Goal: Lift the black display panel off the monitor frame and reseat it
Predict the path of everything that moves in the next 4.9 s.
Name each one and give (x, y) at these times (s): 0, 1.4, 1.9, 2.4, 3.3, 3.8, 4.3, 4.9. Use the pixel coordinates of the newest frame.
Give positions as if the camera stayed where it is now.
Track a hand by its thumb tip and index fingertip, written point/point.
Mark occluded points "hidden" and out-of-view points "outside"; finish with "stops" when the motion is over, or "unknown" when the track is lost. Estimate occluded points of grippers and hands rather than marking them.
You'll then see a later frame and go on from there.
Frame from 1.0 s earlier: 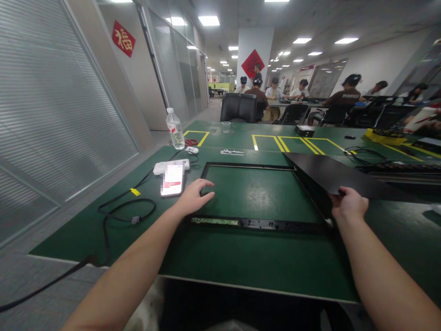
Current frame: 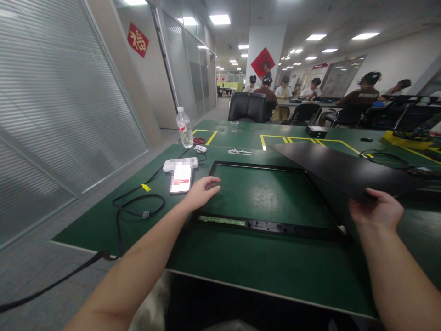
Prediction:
black display panel: hidden (271, 178) (253, 179) (251, 178) (262, 186) stops
left hand: (222, 188)/(221, 183) (203, 173)/(209, 165) (196, 170)/(202, 162) (197, 175)/(200, 163) (208, 181)/(207, 173) (211, 183)/(210, 175) stops

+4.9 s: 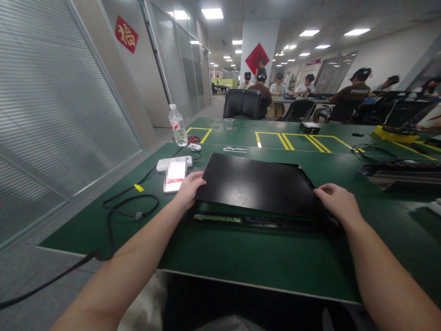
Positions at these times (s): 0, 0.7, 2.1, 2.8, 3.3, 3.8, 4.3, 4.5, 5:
left hand: (208, 183)/(205, 174) (208, 182)/(205, 175) (211, 189)/(209, 187) (208, 191)/(208, 189) (209, 192)/(210, 185) (218, 206)/(221, 193) (220, 215)/(220, 207) stops

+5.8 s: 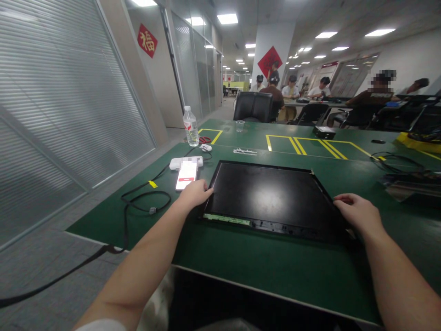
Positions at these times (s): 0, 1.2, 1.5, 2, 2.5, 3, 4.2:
black display panel: (271, 193) (269, 190) (269, 187) (269, 186) (270, 186) (270, 186) (268, 180)
left hand: (210, 190)/(207, 192) (210, 181)/(207, 183) (217, 177)/(207, 179) (217, 177)/(212, 172) (222, 177)/(218, 175) (221, 175)/(219, 176) (225, 178)/(222, 167)

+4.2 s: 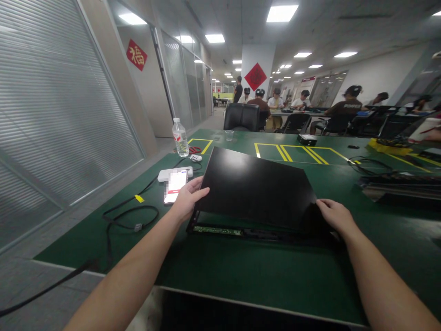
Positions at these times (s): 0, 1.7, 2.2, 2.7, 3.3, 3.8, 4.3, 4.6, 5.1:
black display panel: (258, 188) (319, 180) (355, 185) (355, 188) (348, 186) (347, 185) (318, 174) (296, 175) (277, 184)
left hand: (214, 190)/(212, 178) (216, 194)/(216, 190) (220, 207)/(219, 198) (220, 209)/(219, 200) (218, 209)/(219, 201) (218, 209)/(219, 201) (214, 198)/(215, 190) (207, 187)/(206, 183) (194, 179)/(204, 176)
right hand: (316, 200)/(314, 204) (354, 198)/(358, 188) (365, 200)/(390, 194) (355, 199)/(382, 198) (342, 199)/(365, 201) (343, 199)/(367, 201) (351, 196)/(361, 191) (351, 198)/(360, 196) (343, 198)/(336, 184)

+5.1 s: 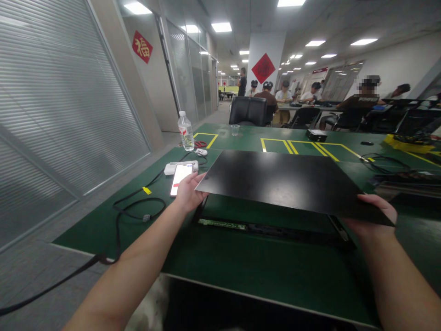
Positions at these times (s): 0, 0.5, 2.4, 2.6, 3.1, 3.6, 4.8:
black display panel: (284, 180) (266, 181) (261, 190) stops
left hand: (200, 173)/(209, 170) (196, 172)/(199, 166) unknown
right hand: (355, 196)/(348, 181) (332, 199)/(323, 187) (328, 195)/(330, 195) (328, 195)/(330, 195) (326, 195)/(326, 196) (323, 197)/(323, 199) (322, 201)/(322, 203)

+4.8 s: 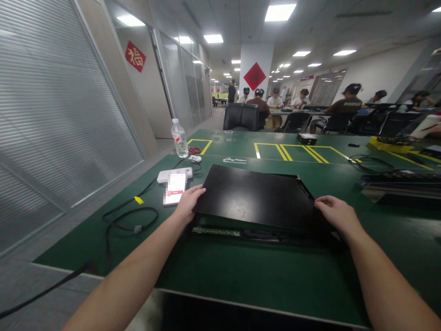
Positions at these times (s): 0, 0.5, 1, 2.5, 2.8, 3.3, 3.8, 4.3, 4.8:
left hand: (209, 190)/(206, 185) (209, 191)/(206, 185) (210, 192)/(207, 185) (205, 201)/(205, 202) (205, 202)/(206, 201) (204, 200)/(206, 194) (200, 200)/(200, 197) (198, 199)/(198, 203) (195, 198)/(195, 200)
right hand: (315, 202)/(315, 205) (314, 203)/(313, 205) (316, 203)/(315, 205) (315, 204)/(316, 203) (315, 204)/(316, 204) (316, 203)/(315, 205) (320, 202)/(319, 204) (322, 211)/(319, 206) (321, 211)/(315, 207)

